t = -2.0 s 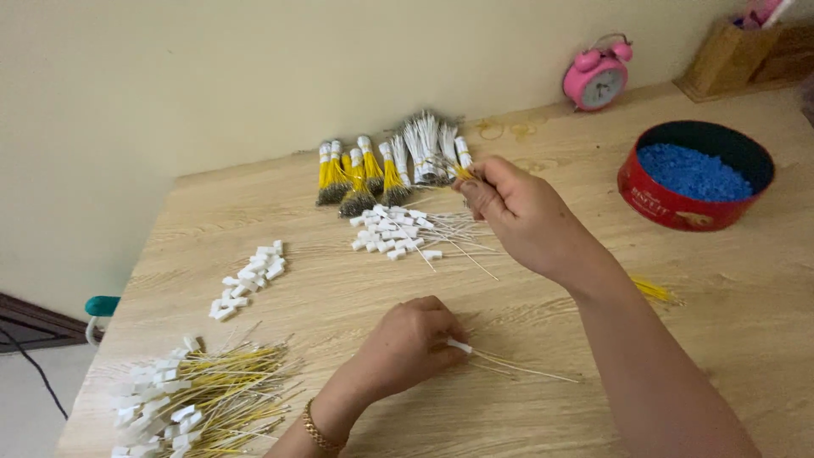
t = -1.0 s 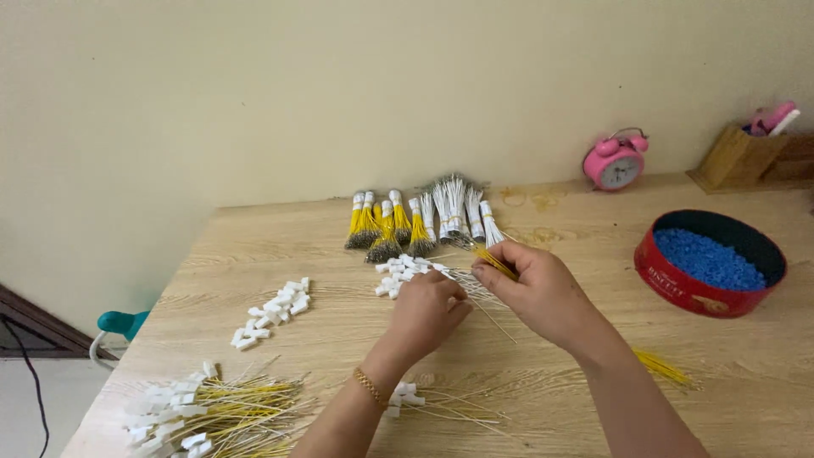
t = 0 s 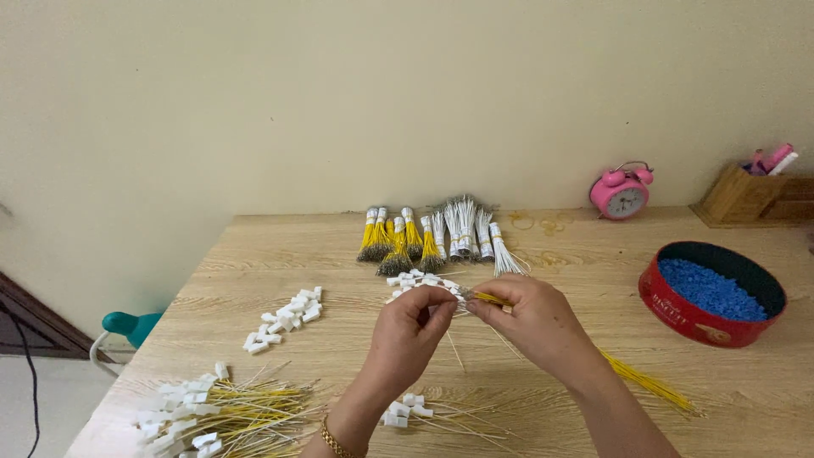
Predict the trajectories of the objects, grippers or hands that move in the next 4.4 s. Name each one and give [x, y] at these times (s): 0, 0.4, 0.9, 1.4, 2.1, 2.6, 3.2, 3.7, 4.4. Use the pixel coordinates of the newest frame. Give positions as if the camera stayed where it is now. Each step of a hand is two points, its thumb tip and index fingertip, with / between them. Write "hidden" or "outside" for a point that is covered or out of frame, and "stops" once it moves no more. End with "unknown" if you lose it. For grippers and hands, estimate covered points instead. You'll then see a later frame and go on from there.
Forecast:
bunch of yellow wires: [613, 364] [609, 360] [609, 357] [606, 357] [664, 388] [629, 366] [609, 354] [599, 358] [601, 356]
white connector with wires: [458, 300] [454, 296] [457, 299] [455, 298] [430, 343] [413, 372] stops
white connector with wires: hidden hidden hidden hidden hidden hidden [440, 296] [439, 315] [439, 313]
left hand: [452, 307]/[455, 307] [440, 300]/[449, 301] [436, 297]/[454, 298] [437, 297]/[451, 299] [416, 367]/[423, 367] [422, 295]/[440, 284] [437, 306]/[441, 292] [430, 317]/[440, 307] [430, 316]/[437, 310]
right hand: [470, 306]/[474, 300] [472, 305]/[475, 303] [472, 307]/[478, 305] [466, 308]/[472, 312] [522, 257]/[506, 255] [484, 282]/[479, 277] [470, 300]/[470, 292] [459, 325]/[463, 313] [459, 326]/[462, 317]

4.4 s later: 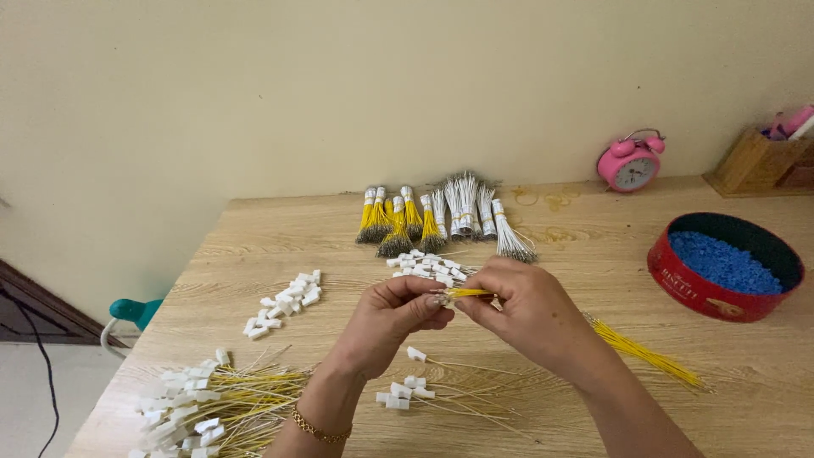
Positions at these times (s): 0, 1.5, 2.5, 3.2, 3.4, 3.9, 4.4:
bunch of yellow wires: [608, 335] [666, 363] [643, 355] [602, 332] [600, 333] [609, 336] [609, 335]
white connector with wires: [441, 294] [414, 365] stops
white connector with wires: hidden hidden hidden [418, 265] [452, 277] [446, 278] [445, 284]
left hand: [432, 297]/[439, 291] [412, 313]/[414, 307] [393, 267]/[398, 258] [418, 276]/[423, 259] [442, 282]/[449, 276] [433, 280]/[443, 271] [428, 275]/[444, 281]
right hand: [460, 307]/[464, 298] [515, 246]/[521, 247] [497, 266]/[498, 265] [469, 283]/[472, 281] [467, 290]/[470, 289] [472, 284]/[473, 285] [469, 293]/[477, 294]

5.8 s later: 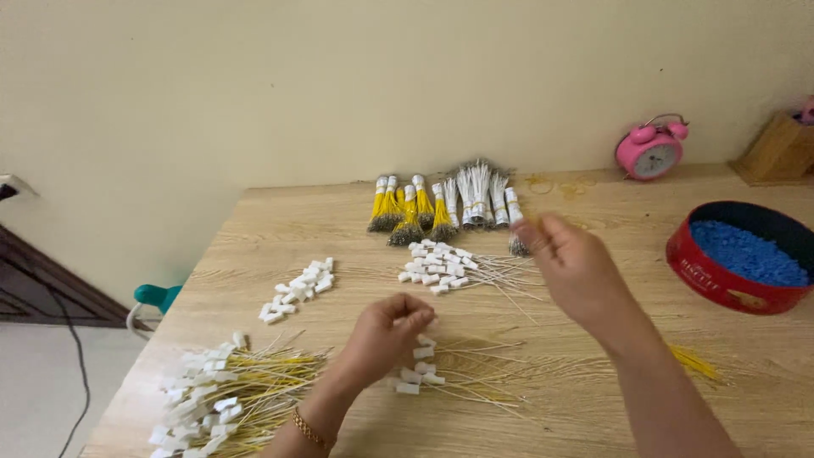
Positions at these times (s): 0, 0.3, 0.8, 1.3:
bunch of yellow wires: [678, 354] [657, 344] [633, 332] [609, 325]
white connector with wires: [431, 321] [431, 338] stops
left hand: [428, 315]/[431, 317] [419, 307]/[425, 295] [413, 274]/[406, 268] [417, 266]/[422, 257]
right hand: [522, 229]/[525, 258] [499, 249]/[504, 253] [485, 256]/[486, 256] [473, 270]/[475, 271]

